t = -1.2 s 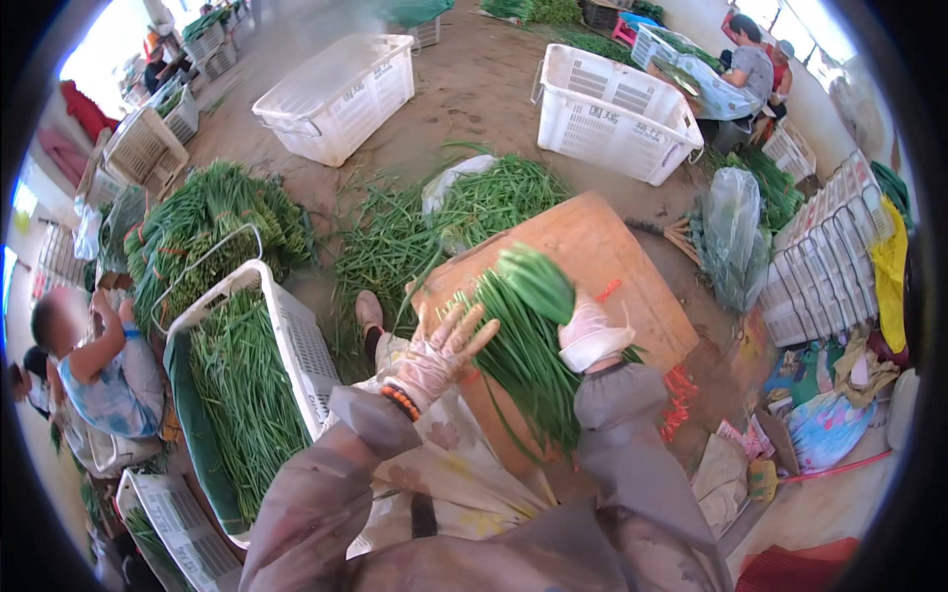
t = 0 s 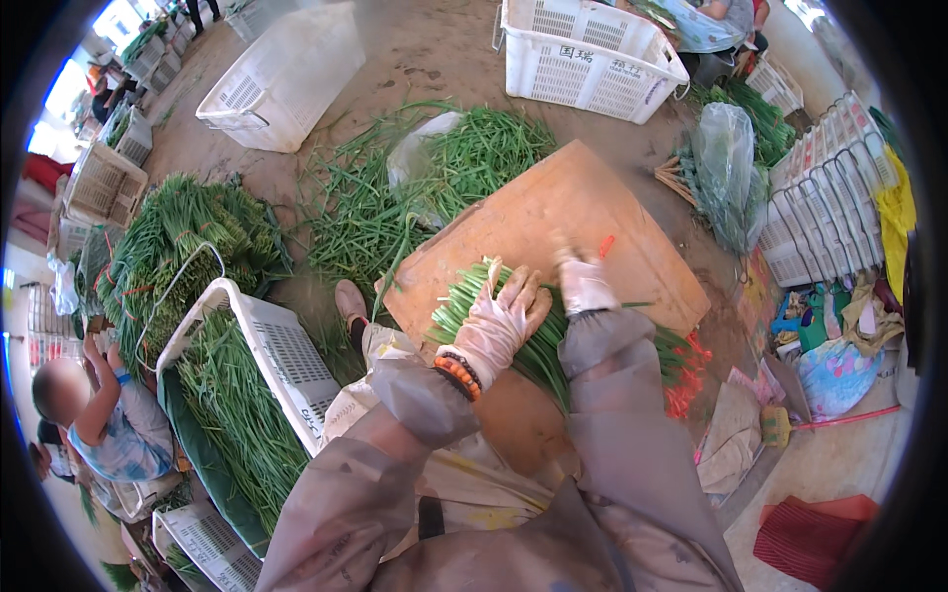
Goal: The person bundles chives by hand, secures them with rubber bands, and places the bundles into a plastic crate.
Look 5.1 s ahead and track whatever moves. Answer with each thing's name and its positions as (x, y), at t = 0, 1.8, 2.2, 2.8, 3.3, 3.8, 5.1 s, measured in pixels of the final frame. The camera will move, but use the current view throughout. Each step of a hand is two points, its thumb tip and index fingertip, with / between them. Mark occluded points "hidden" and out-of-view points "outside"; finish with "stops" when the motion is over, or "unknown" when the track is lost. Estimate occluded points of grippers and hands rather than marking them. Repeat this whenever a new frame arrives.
bundle of green chives: (545, 329) (523, 351) (521, 354) (519, 352) (522, 350) (526, 346) (519, 341)
red tie band: (604, 247) (498, 273) (492, 257) (493, 263) (498, 267) (499, 302) (503, 304)
left hand: (523, 319)/(545, 289) (459, 419)/(441, 411) (490, 435)/(476, 437) (480, 430)/(498, 421) (468, 443)/(476, 435) (501, 338)/(501, 339) (499, 323)/(496, 324)
right hand: (553, 245)/(556, 249) (517, 278)/(525, 280) (506, 276)/(511, 278) (495, 279)/(496, 273) (492, 275)/(492, 272) (493, 286)/(490, 278) (502, 317)/(507, 311)

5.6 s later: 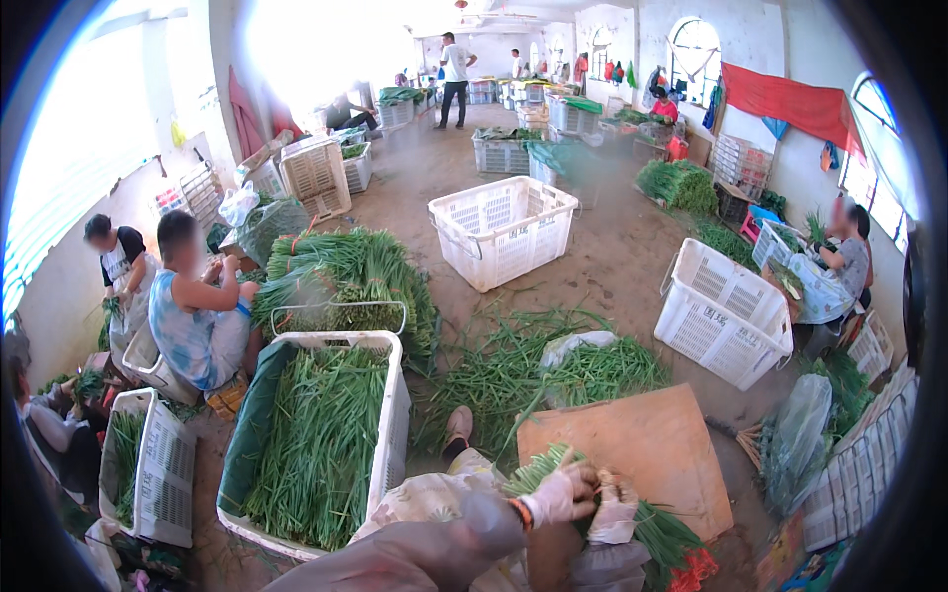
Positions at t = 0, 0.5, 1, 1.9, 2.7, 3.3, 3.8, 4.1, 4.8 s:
bundle of green chives: (600, 500) (604, 506) (604, 537) (658, 426) (625, 488) (643, 478) (640, 484) (627, 486) (636, 501)
red tie band: (585, 483) (589, 492) hidden hidden (598, 484) (606, 483) (601, 484) (598, 485) (583, 509)
left hand: (588, 510)/(589, 500) (578, 511)/(600, 473) (607, 523)/(580, 509) (590, 428)/(603, 433) (563, 476)/(567, 466) (570, 523)/(596, 451) (584, 494)/(578, 478) (589, 500)/(581, 464) (587, 519)/(605, 462)
right hand: (605, 476)/(602, 477) (601, 504)/(564, 509) (538, 544)/(531, 535) (604, 487)/(615, 483) (598, 511)/(596, 513) (618, 481)/(608, 497) (612, 455)/(603, 468) (617, 498)/(602, 510) (583, 537)/(582, 541)

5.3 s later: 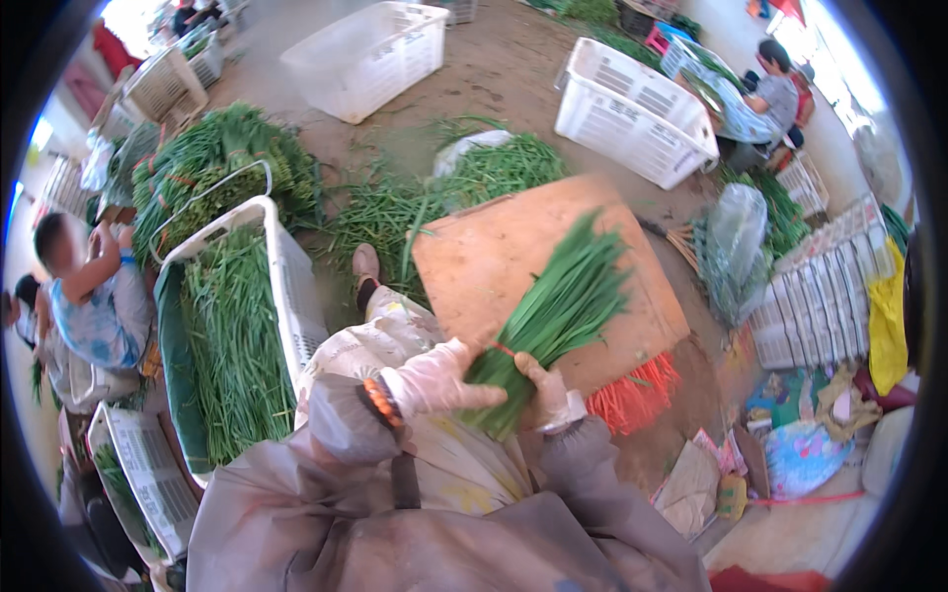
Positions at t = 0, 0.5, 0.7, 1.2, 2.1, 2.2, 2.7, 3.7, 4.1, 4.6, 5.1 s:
bundle of green chives: (551, 318) (312, 308) (248, 349) (201, 421) (244, 521) (310, 527) outside hidden hidden hidden hidden
red tie band: (508, 351) (337, 348) (272, 377) (254, 450) outside outside outside hidden hidden hidden hidden
left hand: (499, 397)/(483, 321) (278, 332)/(338, 300) (223, 369)/(276, 332) (218, 449)/(236, 417) (285, 543)/(257, 541) (341, 554)/(311, 536) outside (323, 381)/(331, 351) (314, 364)/(318, 342) (310, 376)/(313, 353) (328, 394)/(330, 372)
right hand: (519, 355)/(511, 343) (400, 351)/(386, 326) (398, 379)/(395, 392) (269, 477)/(259, 411) (334, 467)/(338, 460) (333, 458)/(337, 450) (332, 444)/(333, 438) (692, 393)/(698, 380) (691, 387)/(697, 383) (674, 391)/(674, 393) (755, 364)/(739, 356)

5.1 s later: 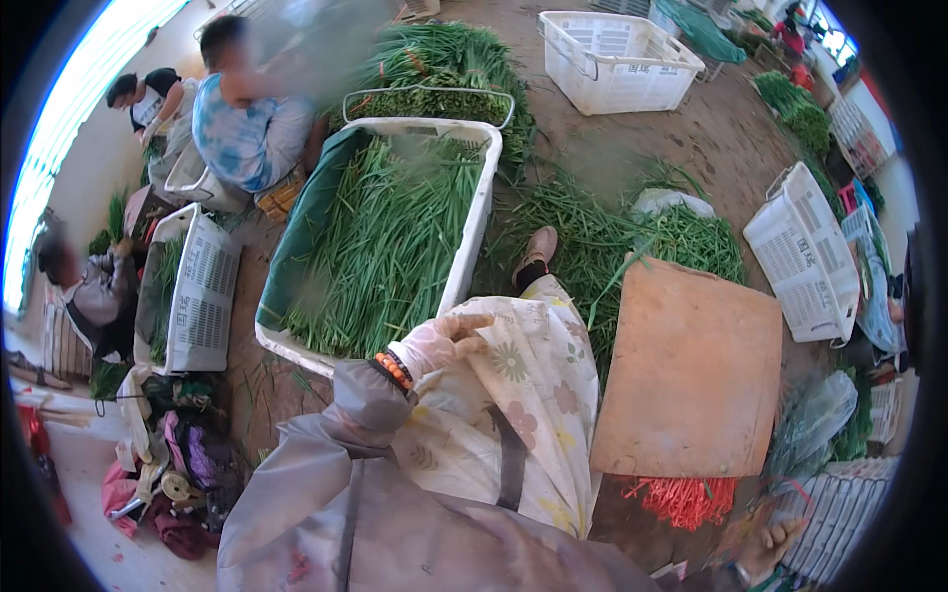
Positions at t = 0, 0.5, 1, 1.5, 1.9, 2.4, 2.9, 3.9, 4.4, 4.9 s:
red tie band: (792, 496) (680, 348) (685, 328) (667, 304) (712, 345) stops
bunch of loose chives: hidden hidden hidden hidden hidden hidden hidden (356, 277) (365, 275) (395, 298)
left hand: (479, 345)/(489, 325) (357, 373)/(356, 354) (389, 359)/(392, 338) (389, 376)/(391, 354) (458, 354)/(453, 312) (504, 380)/(504, 378) (338, 316)/(309, 294) (344, 336)/(341, 327) (359, 338)/(336, 316) (369, 335)/(351, 315)
right hand: (788, 526)/(783, 513) (740, 387)/(740, 392) (739, 366)/(743, 357) (671, 307)/(661, 295) (524, 236)/(543, 192) (436, 333)/(447, 294) (448, 338)/(440, 330) (411, 349)/(411, 349) (384, 331)/(393, 341) (405, 311)/(401, 325)

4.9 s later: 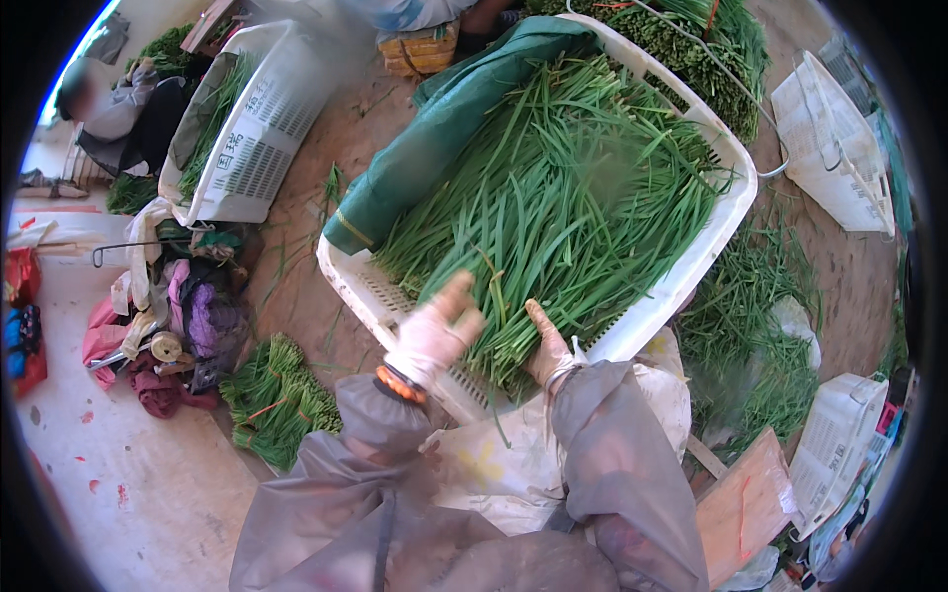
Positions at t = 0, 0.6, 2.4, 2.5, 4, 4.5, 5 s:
bunch of loose chives: (526, 274) (533, 267) (557, 292) (558, 292) (735, 247) (488, 552) (503, 466)
left hand: (479, 324)/(465, 276) (498, 324)/(452, 304) (508, 356)/(485, 315) (517, 373)/(496, 334) (526, 312)/(497, 245) outside/(642, 497) (480, 467)/(505, 447)
right hand: (532, 302)/(514, 306) (500, 328)/(502, 322) (557, 329)/(548, 319) (556, 328)/(546, 319) (745, 385)/(716, 371) (579, 569)/(558, 546) outside/(633, 568)

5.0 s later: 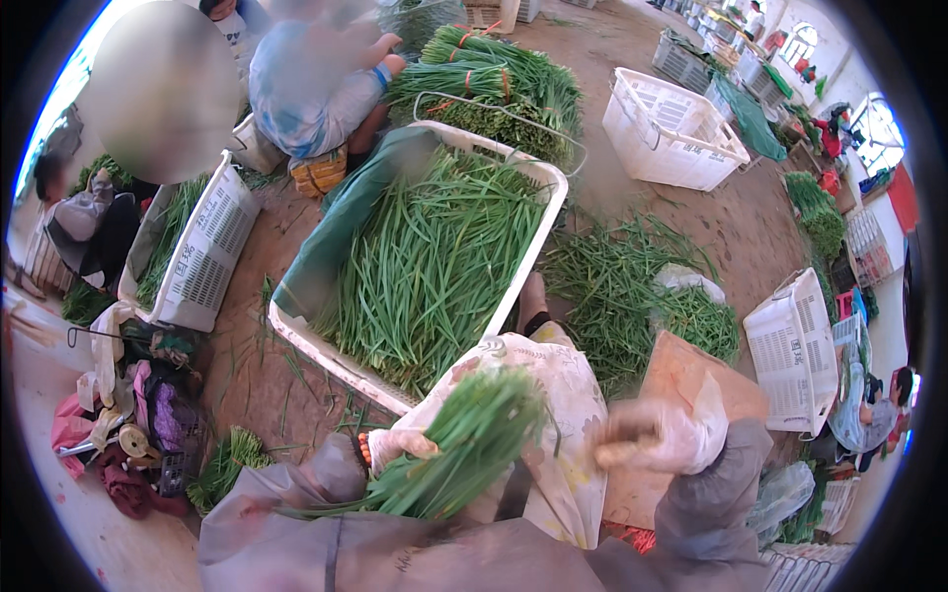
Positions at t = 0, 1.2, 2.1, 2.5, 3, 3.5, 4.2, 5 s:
bunch of loose chives: (452, 451) (533, 326) (548, 262) (462, 403) (492, 431) (503, 447) (487, 419) (478, 322)
left hand: (430, 450)/(450, 439) (545, 328)/(511, 312) (522, 194)/(541, 228) (444, 333)/(540, 354) (434, 382)/(492, 379) (508, 384)/(523, 348) (488, 383)/(501, 343) (436, 220)/(540, 226)
right hand: (599, 468)/(581, 445) (547, 319)/(528, 322) (525, 296)/(512, 283) (507, 523)/(482, 487) (607, 275)/(566, 257) (561, 349)/(536, 350) (695, 307)/(660, 292) (606, 264)/(560, 250)

